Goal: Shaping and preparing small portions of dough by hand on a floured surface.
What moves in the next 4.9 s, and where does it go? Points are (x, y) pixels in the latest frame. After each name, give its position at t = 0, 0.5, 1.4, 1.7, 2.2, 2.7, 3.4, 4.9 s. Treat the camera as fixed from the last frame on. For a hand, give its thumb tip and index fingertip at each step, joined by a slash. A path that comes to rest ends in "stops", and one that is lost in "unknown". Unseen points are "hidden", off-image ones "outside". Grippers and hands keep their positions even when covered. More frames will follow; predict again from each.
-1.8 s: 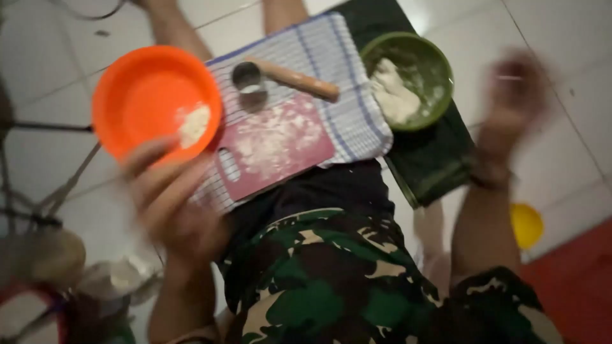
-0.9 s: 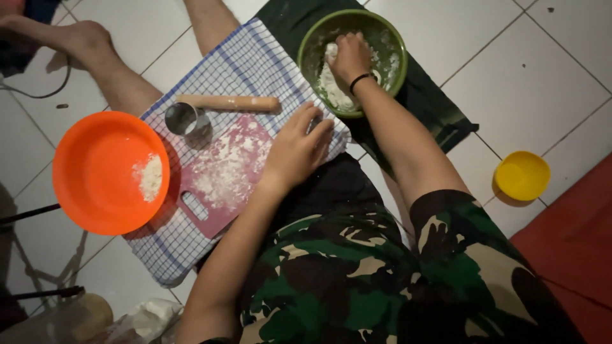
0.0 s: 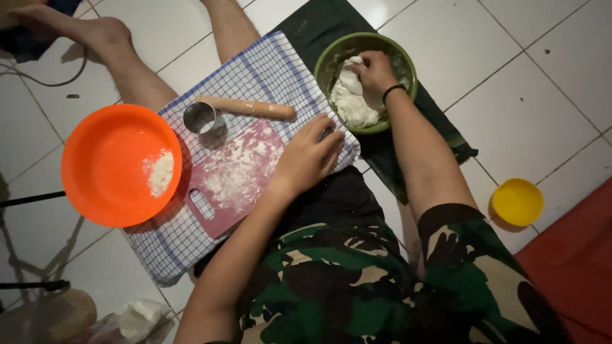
green mixing bowl with dough: (365, 82) (365, 82) (365, 82) (365, 82) (365, 82) (365, 82) (365, 82) (372, 67)
small piece of dough: (354, 62) (348, 64) (361, 67) (363, 67) (376, 55) (306, 90) (222, 162) (213, 166)
left hand: (341, 146)/(341, 134) (345, 92)/(354, 84) (347, 78)/(347, 75) (350, 77)/(348, 74) (344, 87)/(340, 75) (301, 120)/(292, 85) (232, 172)/(212, 154) (225, 170)/(219, 163)
right hand: (350, 68)/(356, 70) (351, 71)/(348, 57) (360, 72)/(358, 65) (362, 72)/(360, 64) (374, 59)/(371, 51) (300, 98)/(308, 81) (231, 163)/(225, 152) (392, 96)/(404, 104)

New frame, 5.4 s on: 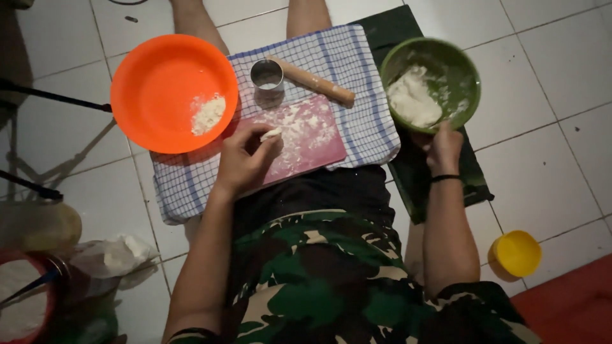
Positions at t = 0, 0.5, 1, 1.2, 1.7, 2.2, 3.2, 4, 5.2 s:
green mixing bowl with dough: (429, 85) (420, 26) (360, 33) (360, 32) (354, 26) stops
small piece of dough: (272, 134) (274, 135) (276, 137) (274, 135) (264, 114) (278, 118) (277, 125) (271, 127) (285, 121)
left hand: (280, 141)/(278, 132) (279, 142)/(276, 133) (281, 143)/(278, 133) (281, 141)/(277, 133) (266, 117)/(263, 108) (270, 130)/(271, 122) (273, 133)/(268, 125) (273, 131)/(267, 124) (280, 129)/(276, 124)
right hand: (442, 115)/(435, 124) (461, 50)/(442, 50) (414, 47)/(402, 57) (416, 45)/(402, 55) (293, 127)/(294, 92) (285, 123)/(283, 111) (281, 131)/(282, 120) (276, 143)/(278, 119) (280, 138)/(287, 109)

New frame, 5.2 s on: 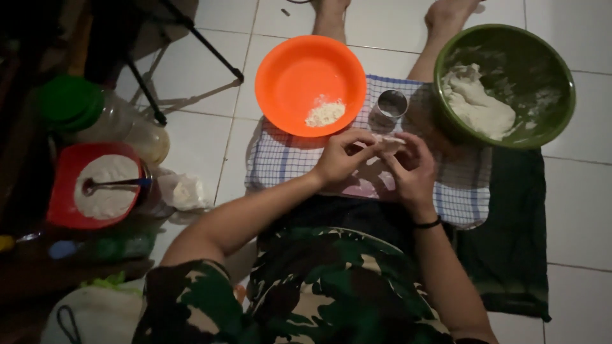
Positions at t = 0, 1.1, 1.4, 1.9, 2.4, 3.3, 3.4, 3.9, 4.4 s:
small piece of dough: (389, 143) (385, 145) (376, 150) (375, 148) (377, 149) (385, 146) stops
left hand: (381, 148)/(379, 143) (372, 141)/(372, 140) (379, 154)/(376, 141) (374, 149)/(373, 125) (377, 148)/(375, 136) (174, 23)/(158, 18) (170, 27)/(154, 20) (200, 83)/(191, 76) (274, 51)/(269, 38)
right hand: (376, 156)/(395, 134) (380, 153)/(389, 135) (374, 159)/(382, 150) (372, 158)/(383, 139) (375, 156)/(381, 141) (382, 155)/(387, 146) stops

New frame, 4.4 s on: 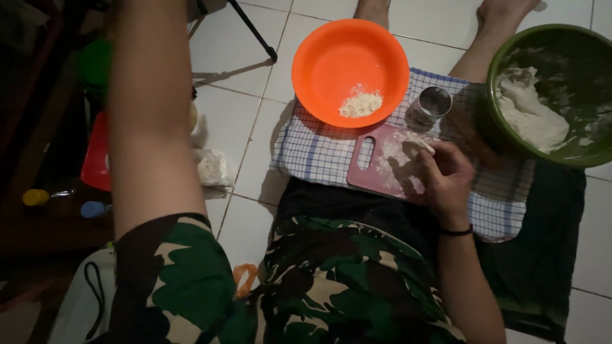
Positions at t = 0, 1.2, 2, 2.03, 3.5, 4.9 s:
small piece of dough: (421, 145) (426, 144) (411, 144) (411, 145) (417, 147) (408, 148)
left hand: (319, 32)/(316, 17) (416, 147)/(414, 139) (408, 138)/(409, 134) (408, 139)/(409, 134) (415, 150)/(414, 131) (417, 145)/(415, 140)
right hand: (417, 154)/(424, 145) (422, 153)/(435, 132) (400, 159)/(420, 132) (403, 158)/(419, 136) (418, 150)/(435, 133) (403, 159)/(408, 149)

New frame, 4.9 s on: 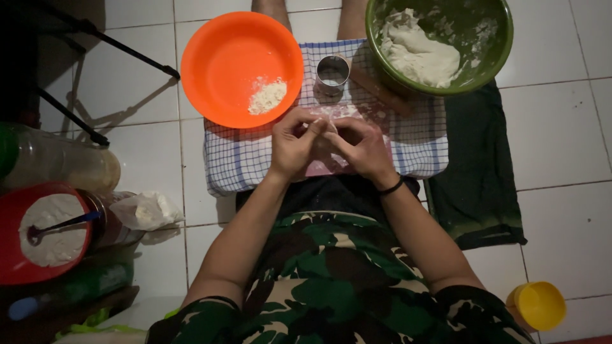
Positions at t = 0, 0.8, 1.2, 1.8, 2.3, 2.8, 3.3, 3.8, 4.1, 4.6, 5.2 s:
small piece of dough: (326, 125) (338, 126) (329, 122) (337, 121) (327, 120) (331, 122) (329, 122) (331, 120) (353, 105) (337, 123) (319, 115)
left hand: (332, 120)/(329, 115) (330, 127)/(330, 112) (325, 125)/(319, 118) (333, 127)/(331, 112) (328, 118)/(326, 112) (340, 133)/(334, 107) (333, 127)/(328, 114) (332, 124)/(330, 111) (313, 110)/(318, 97) (337, 134)/(330, 110) (314, 111)/(305, 97)
right hand: (327, 136)/(327, 126) (340, 116)/(344, 107) (332, 130)/(338, 106) (335, 128)/(347, 99) (337, 127)/(335, 115) (336, 121)/(335, 113) (332, 130)/(334, 123) (335, 128)/(337, 118) (354, 107)/(356, 102) (344, 124)/(342, 121) (385, 101)/(381, 99)

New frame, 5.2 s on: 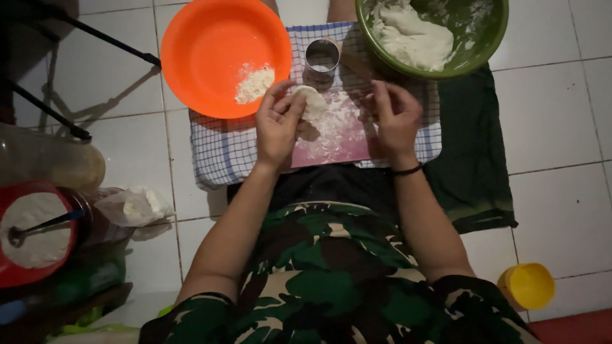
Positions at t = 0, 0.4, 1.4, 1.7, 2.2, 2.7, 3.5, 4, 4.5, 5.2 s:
small piece of dough: (308, 101) (315, 109) (322, 115) (315, 112) (316, 109) (310, 106) (328, 108) (320, 112) (330, 107) (323, 124)
left hand: (303, 98)/(293, 82) (311, 105)/(302, 83) (311, 105)/(320, 109) (298, 101)/(319, 106) (298, 100)/(315, 99) (296, 98)/(308, 97) (314, 115)/(317, 103) (307, 110)/(313, 96) (315, 118)/(316, 97) (311, 133)/(310, 124)
right hand: (376, 86)/(372, 84) (358, 97)/(354, 87) (275, 73)/(272, 67) (309, 97)/(309, 90) (325, 96)/(315, 92) (313, 136)/(305, 116) (339, 104)/(334, 99) (329, 133)/(323, 124) (341, 121)/(336, 118) (276, 85)/(271, 72)

